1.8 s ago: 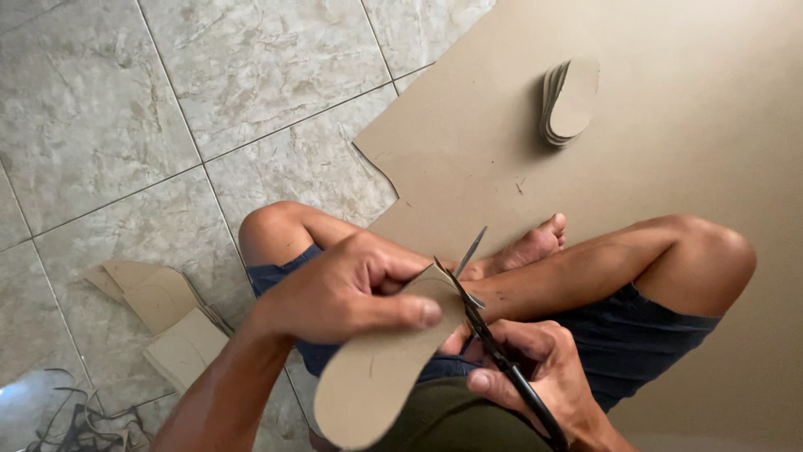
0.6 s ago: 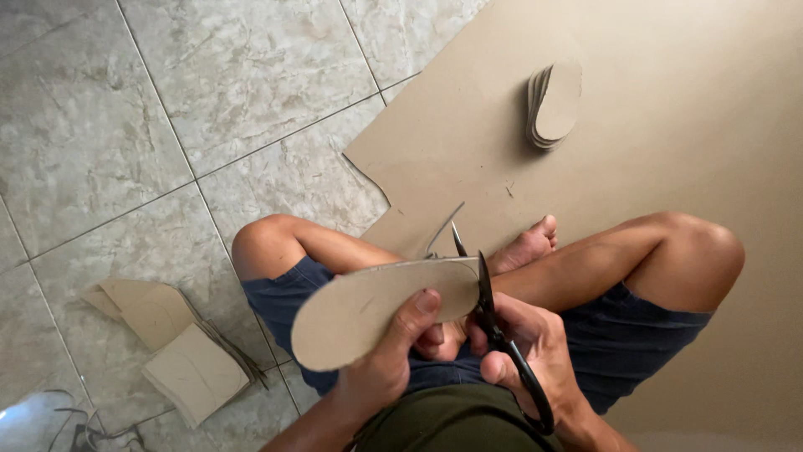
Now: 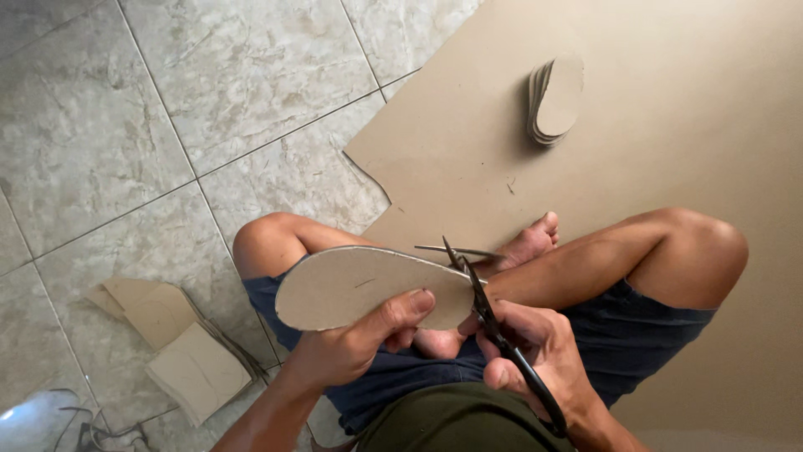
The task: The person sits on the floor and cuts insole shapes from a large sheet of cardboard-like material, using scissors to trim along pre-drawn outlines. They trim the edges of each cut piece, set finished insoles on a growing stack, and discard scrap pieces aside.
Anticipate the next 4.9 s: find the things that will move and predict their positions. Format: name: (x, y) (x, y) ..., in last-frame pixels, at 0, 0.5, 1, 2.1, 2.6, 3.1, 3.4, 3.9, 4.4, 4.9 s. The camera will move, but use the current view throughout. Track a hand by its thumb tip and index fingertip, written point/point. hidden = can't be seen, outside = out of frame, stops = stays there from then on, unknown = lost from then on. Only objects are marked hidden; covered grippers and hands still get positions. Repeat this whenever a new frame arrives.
black scissors: (494, 333) (499, 334) (503, 336) (558, 274) (796, 256) (520, 226) (523, 245) (551, 262) (500, 279) (492, 292)
beige cut insole: (374, 289) (380, 280) (383, 270) (497, 292) (671, 192) (559, 89) stops
beige insole piece with dark underside: hidden (438, 227) (431, 228) (420, 220) (423, 231) (460, 233) (461, 232) (465, 249) (418, 251) (429, 300)
left hand: (423, 293)/(420, 317) (427, 301)/(431, 313) (424, 300)/(435, 298) (489, 316)/(514, 292) (422, 243)/(440, 215) (433, 258)/(452, 225) (427, 265)/(427, 241) (403, 228)/(427, 228) (398, 234)/(412, 215) (411, 242)/(428, 228)
right hand: (488, 373)/(465, 327) (495, 377)/(472, 335) (487, 374)/(492, 353) (548, 295)/(526, 301) (695, 243)/(699, 240) (503, 224)/(504, 243) (494, 260)/(495, 260) (502, 290)/(494, 272) (472, 299)/(476, 301) (470, 328)/(460, 286)

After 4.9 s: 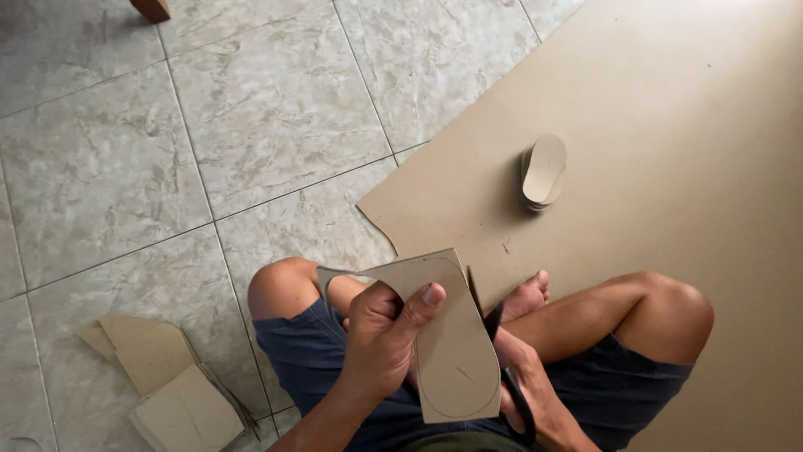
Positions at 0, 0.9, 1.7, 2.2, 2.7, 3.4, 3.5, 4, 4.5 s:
black scissors: (494, 342) (493, 370) (490, 374) (492, 381) (484, 381) (491, 370) stops
beige insole piece with dark underside: (452, 339) (451, 361) (446, 388) (432, 402) (405, 399) (390, 355) (391, 350) (389, 341) (386, 321)
left hand: (434, 290)/(446, 279) (446, 311)/(452, 317) (452, 336)/(456, 345) (454, 350)/(471, 358) (446, 355)/(433, 369) (442, 334)/(453, 339) (441, 333)/(453, 343) (438, 331)/(446, 347) (435, 330)/(437, 343)
right hand: (476, 374)/(465, 335) (463, 382)/(463, 356) (473, 383)/(464, 354) (469, 400)/(461, 370) (466, 409)/(460, 385) (485, 397)/(460, 340) (486, 401)/(459, 349) (486, 410)/(460, 361) (490, 414)/(459, 367)

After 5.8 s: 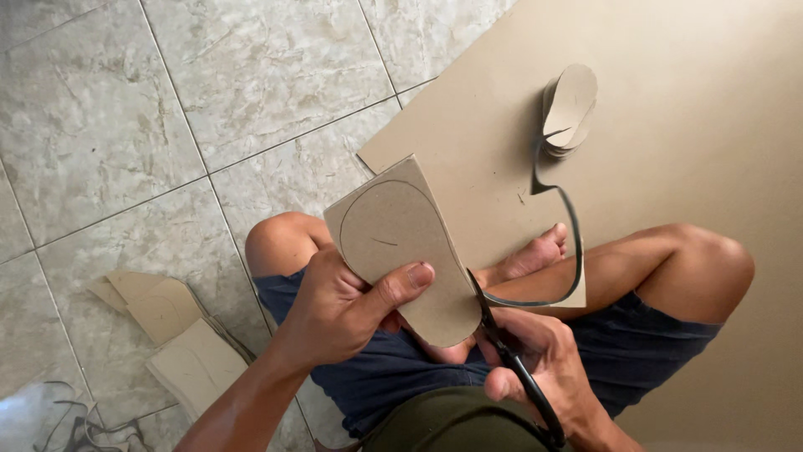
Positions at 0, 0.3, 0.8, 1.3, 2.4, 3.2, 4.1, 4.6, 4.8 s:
black scissors: (497, 338) (500, 345) (515, 355) (510, 329) (506, 340) (515, 339) (503, 322) (508, 329) (507, 329)
beige insole piece with dark underside: (404, 254) (412, 268) (434, 295) (454, 324) (451, 348) (448, 362) (400, 305) (398, 306) (394, 296)
left hand: (419, 272)/(427, 287) (431, 279)/(434, 301) (448, 292)/(450, 316) (454, 301)/(469, 310) (460, 316)/(473, 322) (463, 338)/(478, 334) (427, 294)/(445, 305) (434, 295)/(455, 306) (430, 291)/(449, 301)
right hand: (495, 387)/(471, 333) (477, 373)/(483, 352) (487, 374)/(493, 355) (482, 365)/(477, 330) (487, 360)/(496, 347) (484, 364)/(484, 340) (487, 360)/(472, 312) (510, 378)/(477, 321) (507, 381)/(480, 335)

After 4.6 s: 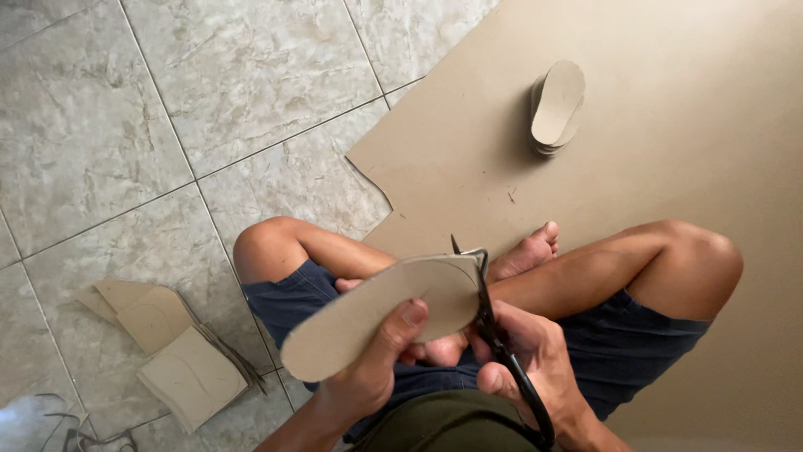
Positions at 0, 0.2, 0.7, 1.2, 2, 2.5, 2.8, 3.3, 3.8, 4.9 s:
black scissors: (493, 334) (492, 334) (490, 337) (489, 343) (495, 350) (511, 323) (525, 300) (510, 320) (535, 286) (770, 246)
beige insole piece with dark underside: (383, 314) (378, 304) (371, 295) (373, 296) (369, 296) (386, 280) (457, 294) (455, 284) (453, 272) (652, 181)
thin curved scrap strip: hidden hidden hidden hidden (439, 252) (434, 210) stops
left hand: (417, 302)/(440, 312) (413, 300)/(434, 308) (410, 305)/(432, 316) (410, 312)/(434, 307) (395, 312)/(417, 295) (424, 287)/(423, 258) (432, 275)/(436, 240) (447, 279)/(457, 263) (452, 282)/(463, 254) (439, 267)/(432, 245)
right hand: (494, 385)/(464, 326) (491, 387)/(467, 339) (492, 391)/(473, 355) (494, 400)/(472, 357) (490, 409)/(508, 383) (495, 353)/(484, 338) (485, 326)/(485, 312) (479, 331)/(479, 311) (517, 293)/(505, 304) (696, 226)/(696, 220)

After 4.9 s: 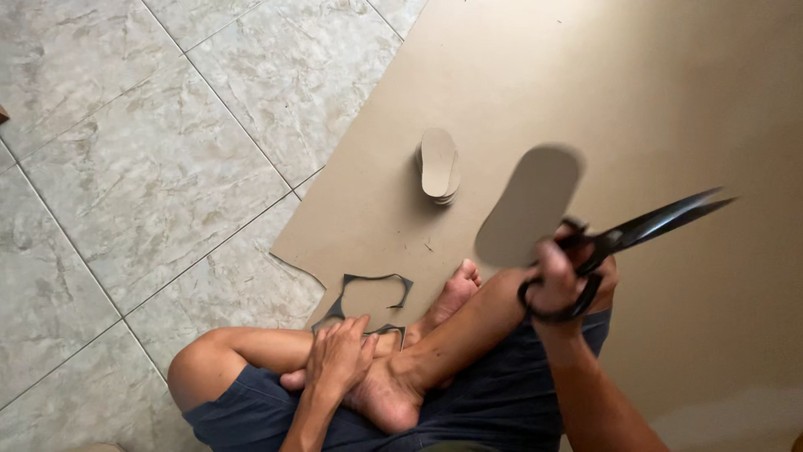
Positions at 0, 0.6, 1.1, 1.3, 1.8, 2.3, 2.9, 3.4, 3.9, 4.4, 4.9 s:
black scissors: (605, 245) (460, 212) (448, 226) (422, 237) (369, 306) (407, 313) (409, 352) (395, 364) (401, 366) (411, 377) (416, 383)
beige insole piece with dark underside: (529, 207) (441, 161) stops
thin curved scrap strip: (368, 286) (371, 284) (372, 279) (319, 247) outside stops
beige sheet with two insole outlines: outside outside outside outside outside outside (275, 275) (301, 283) (300, 287) (318, 319) (332, 326)
left hand: (377, 334)/(368, 314) (354, 290)/(342, 272) (309, 281)/(305, 272) (258, 303)/(256, 299) outside outside (307, 317)/(322, 312) (316, 335)/(330, 350) (322, 341)/(335, 362) (318, 356)/(337, 374) (330, 363)/(351, 379)
right hand: (551, 243)/(553, 237) (437, 222)/(461, 224) (427, 234)/(447, 235) (409, 252)/(417, 251) (357, 330)/(360, 314) (390, 316)/(390, 316) (415, 380)/(399, 354) (387, 404)/(365, 345) (389, 414)/(392, 367) (391, 397)/(393, 377) (399, 400)/(401, 382)

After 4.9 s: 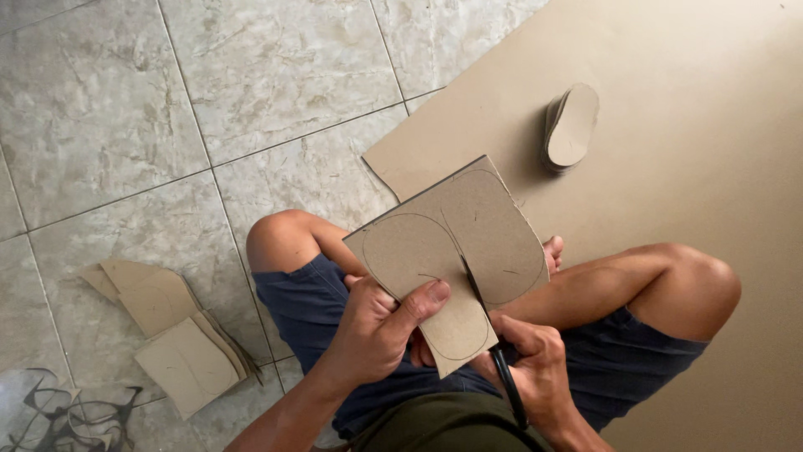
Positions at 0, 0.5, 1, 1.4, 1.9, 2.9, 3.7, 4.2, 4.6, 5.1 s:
black scissors: (493, 342) (501, 329) (505, 335) (506, 335) (503, 336) (501, 334) (510, 328) (510, 338) stops
beige sheet with two insole outlines: (448, 255) (453, 257) (459, 271) (463, 287) (463, 304) (444, 332) (420, 312) (410, 315) (399, 312) (401, 310)
left hand: (439, 292)/(448, 314) (449, 280)/(456, 306) (436, 271)/(436, 300) (442, 281)/(445, 302) (452, 293)/(463, 304) (453, 308)/(460, 318) (468, 297)/(480, 288) (462, 307)/(463, 310) (450, 305)/(459, 310) (456, 310)/(472, 325)
right hand: (470, 350)/(476, 334) (488, 347)/(487, 313) (481, 348)/(484, 329) (488, 350)/(485, 331) (490, 348)/(491, 331) (483, 361)/(478, 342) (492, 360)/(486, 340) (497, 363)/(477, 302) (488, 367)/(477, 340) (501, 376)/(484, 341)

